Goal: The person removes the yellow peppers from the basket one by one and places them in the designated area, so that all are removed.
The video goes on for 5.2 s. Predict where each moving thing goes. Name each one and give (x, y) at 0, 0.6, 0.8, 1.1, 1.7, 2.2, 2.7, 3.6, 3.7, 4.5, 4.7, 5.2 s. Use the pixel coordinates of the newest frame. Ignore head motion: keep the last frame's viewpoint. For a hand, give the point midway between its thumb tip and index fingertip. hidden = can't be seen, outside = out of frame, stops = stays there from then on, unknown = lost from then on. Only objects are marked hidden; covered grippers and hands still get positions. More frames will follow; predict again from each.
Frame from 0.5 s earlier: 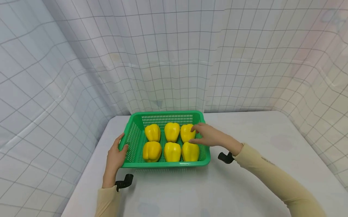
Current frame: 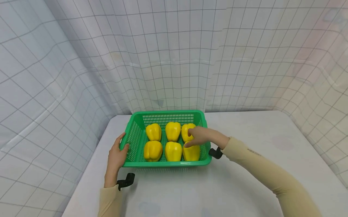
yellow bell pepper: (191, 153) (191, 153) (191, 153) (191, 153) (190, 152) (190, 150) (191, 149) (190, 143) (190, 143) (196, 132) (199, 130) (206, 128)
right hand: (181, 141) (181, 147) (179, 147) (177, 146) (178, 147) (178, 146) (179, 144) (179, 139) (179, 138) (188, 127) (191, 124) (198, 122)

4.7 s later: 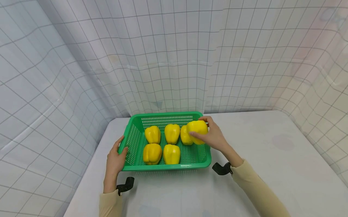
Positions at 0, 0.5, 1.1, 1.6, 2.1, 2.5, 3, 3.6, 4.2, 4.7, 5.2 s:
yellow bell pepper: (198, 132) (204, 129) (212, 126) (216, 124) (219, 122) (220, 123) (219, 124) (219, 127) stops
right hand: (190, 126) (197, 123) (205, 120) (210, 120) (212, 118) (214, 118) (214, 119) (213, 122) stops

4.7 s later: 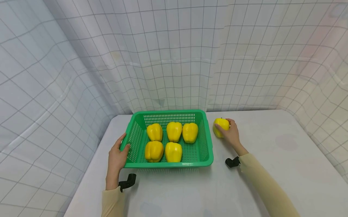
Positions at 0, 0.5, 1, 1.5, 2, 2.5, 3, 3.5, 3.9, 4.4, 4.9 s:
right hand: (216, 122) (217, 122) (218, 122) (218, 121) (219, 121) (220, 119) (214, 113) (198, 111) (185, 117) (182, 121) (180, 124)

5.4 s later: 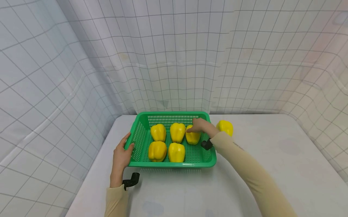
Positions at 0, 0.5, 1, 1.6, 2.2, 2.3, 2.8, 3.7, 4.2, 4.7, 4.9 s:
right hand: (184, 126) (183, 127) (183, 127) (183, 127) (182, 129) (182, 130) (182, 132) (180, 133) (182, 131) (182, 127) (182, 126)

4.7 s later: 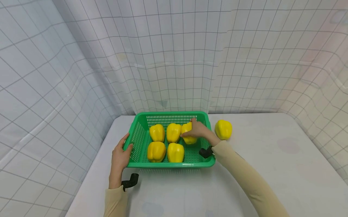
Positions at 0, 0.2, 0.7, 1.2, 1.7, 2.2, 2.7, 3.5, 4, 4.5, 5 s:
yellow bell pepper: (189, 133) (189, 131) (189, 128) (190, 123) (195, 120) (203, 118) (215, 117) (231, 119) (235, 122) (238, 123) (241, 122)
right hand: (181, 128) (181, 126) (182, 122) (183, 118) (187, 115) (195, 112) (208, 113) (224, 116) (230, 118) (233, 118) (236, 118)

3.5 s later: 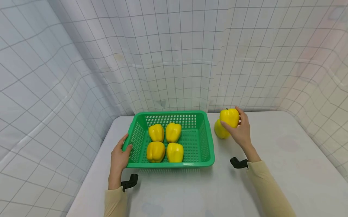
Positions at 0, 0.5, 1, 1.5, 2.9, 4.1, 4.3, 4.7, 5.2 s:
yellow bell pepper: (229, 119) (234, 121) (236, 122) (240, 121) (239, 127) stops
right hand: (223, 115) (229, 117) (232, 117) (235, 116) (234, 122) (237, 121) (239, 119) (236, 115) (222, 114)

